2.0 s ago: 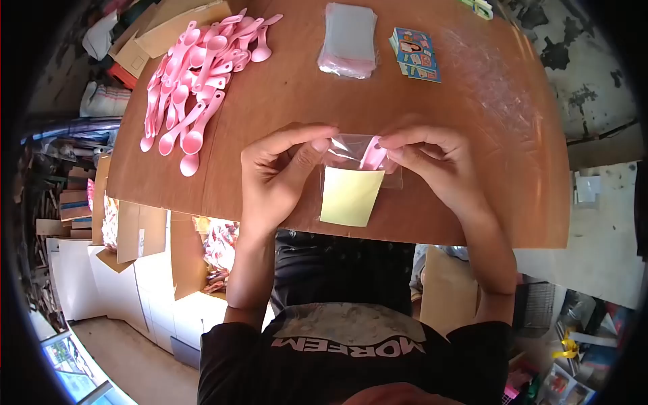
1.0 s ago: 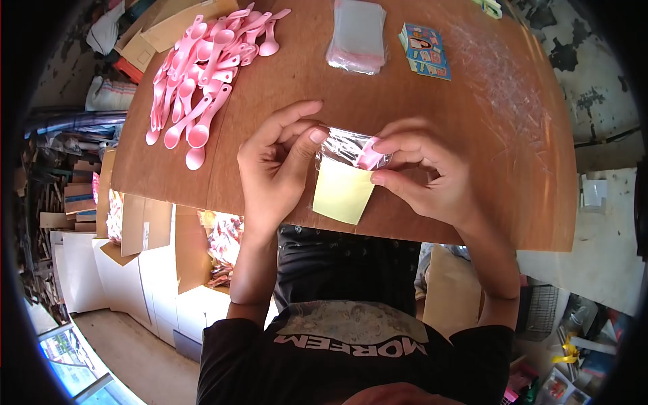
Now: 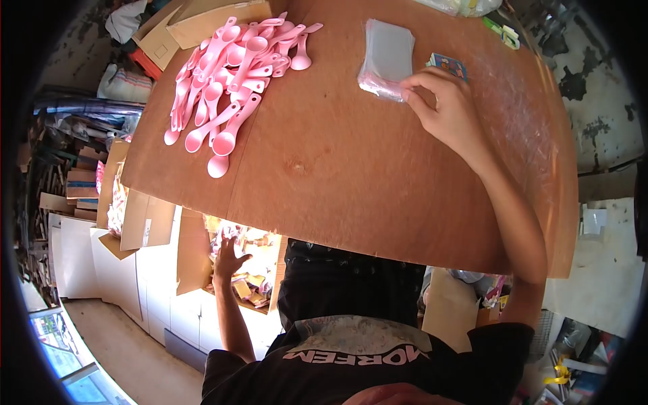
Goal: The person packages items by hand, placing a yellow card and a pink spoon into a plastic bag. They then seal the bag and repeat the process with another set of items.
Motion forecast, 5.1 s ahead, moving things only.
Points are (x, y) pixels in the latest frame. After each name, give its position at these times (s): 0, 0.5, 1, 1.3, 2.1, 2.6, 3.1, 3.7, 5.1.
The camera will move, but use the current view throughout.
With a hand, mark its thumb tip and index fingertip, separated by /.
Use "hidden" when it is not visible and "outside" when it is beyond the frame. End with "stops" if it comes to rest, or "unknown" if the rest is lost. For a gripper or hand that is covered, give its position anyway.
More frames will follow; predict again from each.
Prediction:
clear plastic bag: (387, 63) (385, 59) (389, 151) (388, 228) (348, 223) (326, 226) (330, 193) (362, 190) (383, 203)
yellow card with printed front: (449, 67) (449, 67) (449, 67) (449, 67) (449, 67) (449, 67) (453, 78) (482, 76) (386, 208)
clear plastic bag: hidden hidden hidden (447, 90) (426, 40) (356, 35) hidden hidden hidden
left hand: (249, 254)/(237, 239) (288, 307)/(301, 297) (361, 201)/(367, 163) (375, 232)/(368, 232) (344, 231)/(336, 224) (329, 232)/(319, 224) (327, 195)/(318, 166) (364, 169)/(346, 131) (405, 201)/(404, 161)
right hand: (410, 90)/(408, 85) (400, 67)/(401, 68) (391, 177)/(397, 174) (420, 201)/(419, 191) (421, 69)/(420, 55) (367, 68)/(355, 49) (461, 103)/(459, 87) (514, 91)/(515, 84) (423, 194)/(417, 183)

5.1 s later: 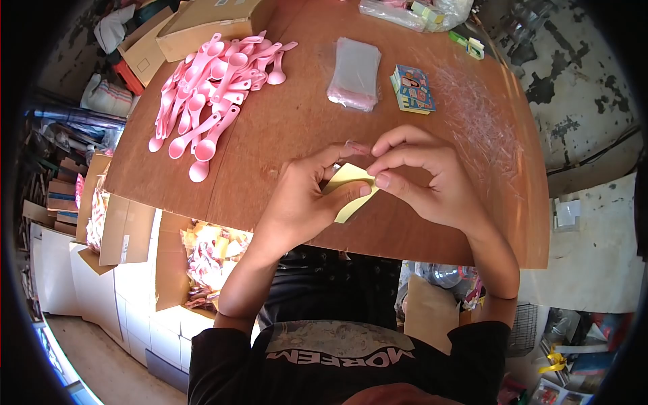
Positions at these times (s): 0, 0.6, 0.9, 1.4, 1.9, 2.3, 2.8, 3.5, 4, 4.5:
clear plastic bag: (346, 188) (360, 187) (348, 187) (283, 179) (255, 186) (301, 210) (404, 280) (321, 187) (346, 191) (342, 186)
yellow card with printed front: (349, 192) (360, 200) (346, 202) (281, 207) (252, 212) (294, 234) (385, 297) (314, 215) (334, 217) (335, 207)
pink plastic spoon: (277, 66) (277, 66) (277, 66) (277, 66) (286, 108) (291, 146) (331, 160) (380, 144) (402, 121) (359, 152)
left hand: (367, 190)/(365, 157) (371, 185)/(372, 147) (361, 179)/(363, 143) (292, 184)/(283, 157) (259, 195)/(253, 166) (304, 221)/(305, 183) (415, 288)/(426, 259) (333, 195)/(331, 164) (350, 204)/(350, 168) (352, 198)/(346, 158)
right hand: (381, 179)/(376, 170) (377, 191)/(362, 177) (364, 197)/(345, 178) (314, 98)/(309, 92) (284, 128)/(282, 118) (282, 156)/(272, 136) (330, 168)/(319, 156) (372, 138)/(366, 107) (421, 108)/(435, 79) (372, 140)/(380, 110)

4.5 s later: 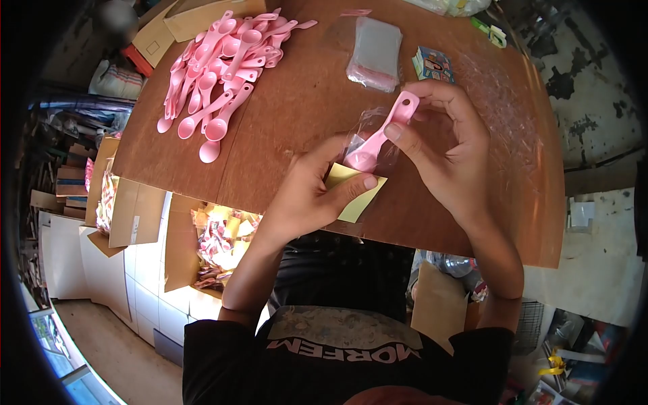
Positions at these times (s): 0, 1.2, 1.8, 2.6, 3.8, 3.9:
clear plastic bag: (362, 170) (405, 180) (425, 205) (416, 148) (417, 169) (415, 166)
yellow card with printed front: (354, 192) (394, 207) (399, 229) (394, 177) (413, 184) (410, 185)
pink plastic spoon: (382, 135) (396, 179) (392, 165) (386, 146) (404, 149) (401, 147)
left hand: (373, 184)/(368, 141) (399, 154)/(407, 138) (417, 190)/(435, 173) (388, 114)/(391, 85) (405, 142)/(410, 129) (396, 136)/(407, 127)
right hand: (398, 122)/(408, 91) (436, 148)/(440, 131) (470, 174)/(473, 166) (508, 119)/(505, 90) (443, 149)/(437, 135) (438, 148)/(435, 135)

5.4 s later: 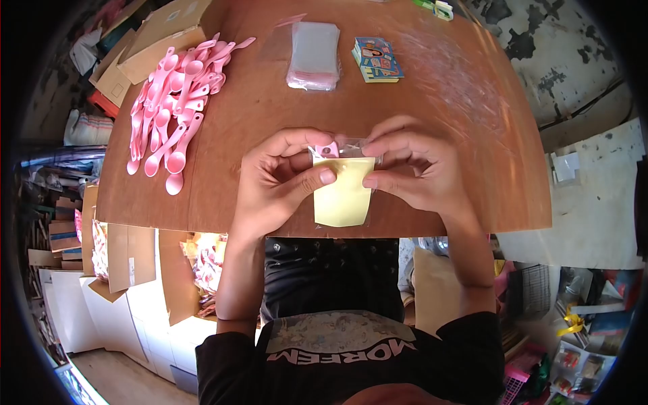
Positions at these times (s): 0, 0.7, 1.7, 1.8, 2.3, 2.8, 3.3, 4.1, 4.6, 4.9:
clear plastic bag: (280, 39) (275, 38) (272, 195) (279, 191) (280, 172) (296, 189) (299, 185) (300, 188) (310, 192) (312, 180)
yellow card with printed front: (378, 59) (378, 59) (366, 54) (371, 56) (382, 69) (344, 123) (369, 129) (335, 128) (331, 151) (319, 177)
left hand: (331, 175)/(330, 142) (234, 262)/(223, 247) (280, 188)/(277, 183) (279, 178)/(277, 173) (279, 146)/(273, 129) (292, 154)/(287, 127) (299, 149)/(301, 138) (316, 157)/(308, 129) (329, 163)/(326, 137) (335, 159)/(332, 128)
right hand: (368, 181)/(365, 150) (297, 51)/(298, 46) (363, 70)/(361, 53) (378, 72)/(374, 56) (420, 69)/(422, 61) (382, 116)/(381, 104) (412, 103)/(405, 95) (375, 108)/(374, 98) (358, 131)/(359, 121) (346, 161)/(337, 143)

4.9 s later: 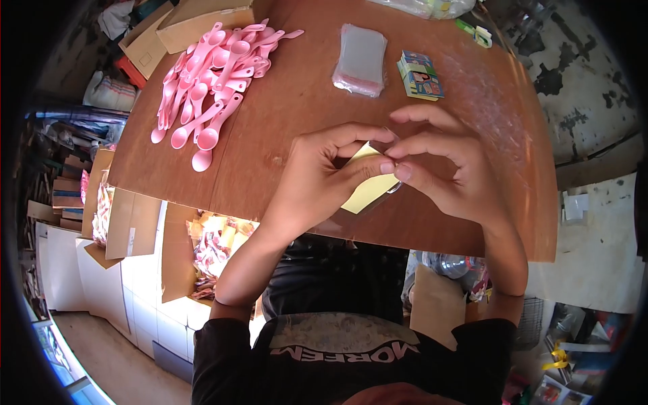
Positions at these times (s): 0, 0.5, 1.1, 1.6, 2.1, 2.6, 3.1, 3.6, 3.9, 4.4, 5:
clear plastic bag: (369, 182) (358, 158) (283, 154) (274, 144) (372, 174) (413, 182) (414, 185) (422, 173) (416, 194) (409, 213) (388, 173)
yellow card with printed front: (368, 180) (349, 164) (279, 186) (271, 175) (357, 196) (390, 201) (399, 203) (420, 198) (402, 220) (389, 224) (382, 187)
pink plastic spoon: hidden hidden hidden (280, 36) (457, 133) (447, 170) (429, 176) (422, 179) (407, 198) (398, 217) (378, 171)
left hand: (386, 165)/(386, 136) (387, 165)/(387, 139) (287, 163)/(276, 132) (284, 148)/(274, 120) (377, 183)/(379, 146) (419, 204)/(419, 155) (425, 219)/(417, 145) (422, 161)/(426, 133) (414, 170)/(425, 147) (406, 196)/(424, 179) (365, 151)/(367, 113)
right hand: (399, 170)/(393, 151) (388, 183)/(377, 159) (291, 32)/(284, 24) (308, 33)/(303, 22) (509, 125)/(493, 108) (476, 159)/(474, 146) (457, 161)/(459, 149) (444, 162)/(448, 145) (445, 153)/(450, 138) (452, 178)/(450, 166) (592, 126)/(587, 119)

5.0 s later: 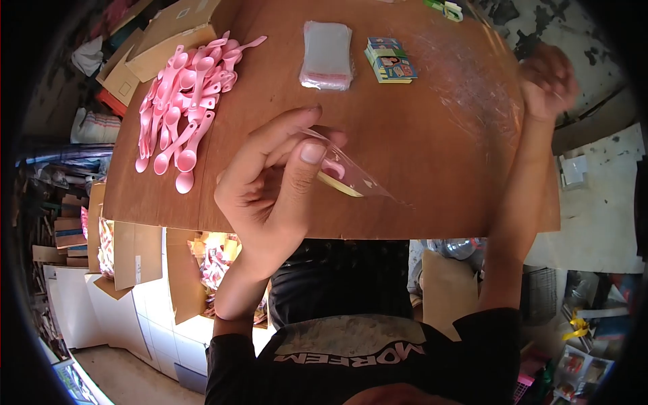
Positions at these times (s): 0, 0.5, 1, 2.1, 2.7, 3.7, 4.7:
clear plastic bag: (344, 169) (348, 149) (366, 122) (368, 178) (347, 187) (326, 194) hidden
yellow card with printed front: (340, 184) (348, 170) (365, 137) (365, 196) (346, 204) (326, 203) hidden
pink plastic spoon: (333, 168) (347, 147) (367, 121) (360, 160) (341, 159) (322, 165) hidden
left hand: (315, 151)/(311, 110) (342, 117)/(342, 105) (371, 148)/(338, 74) (332, 147)/(349, 136) (312, 154)/(329, 136) (315, 192)/(306, 159) (264, 307)/(278, 293)
right hand: (576, 81)/(570, 74) (403, 133)/(395, 97) (379, 98)/(379, 88) (395, 148)/(387, 134) (390, 155)/(380, 145) (350, 187)/(352, 156) (329, 72)/(333, 71)

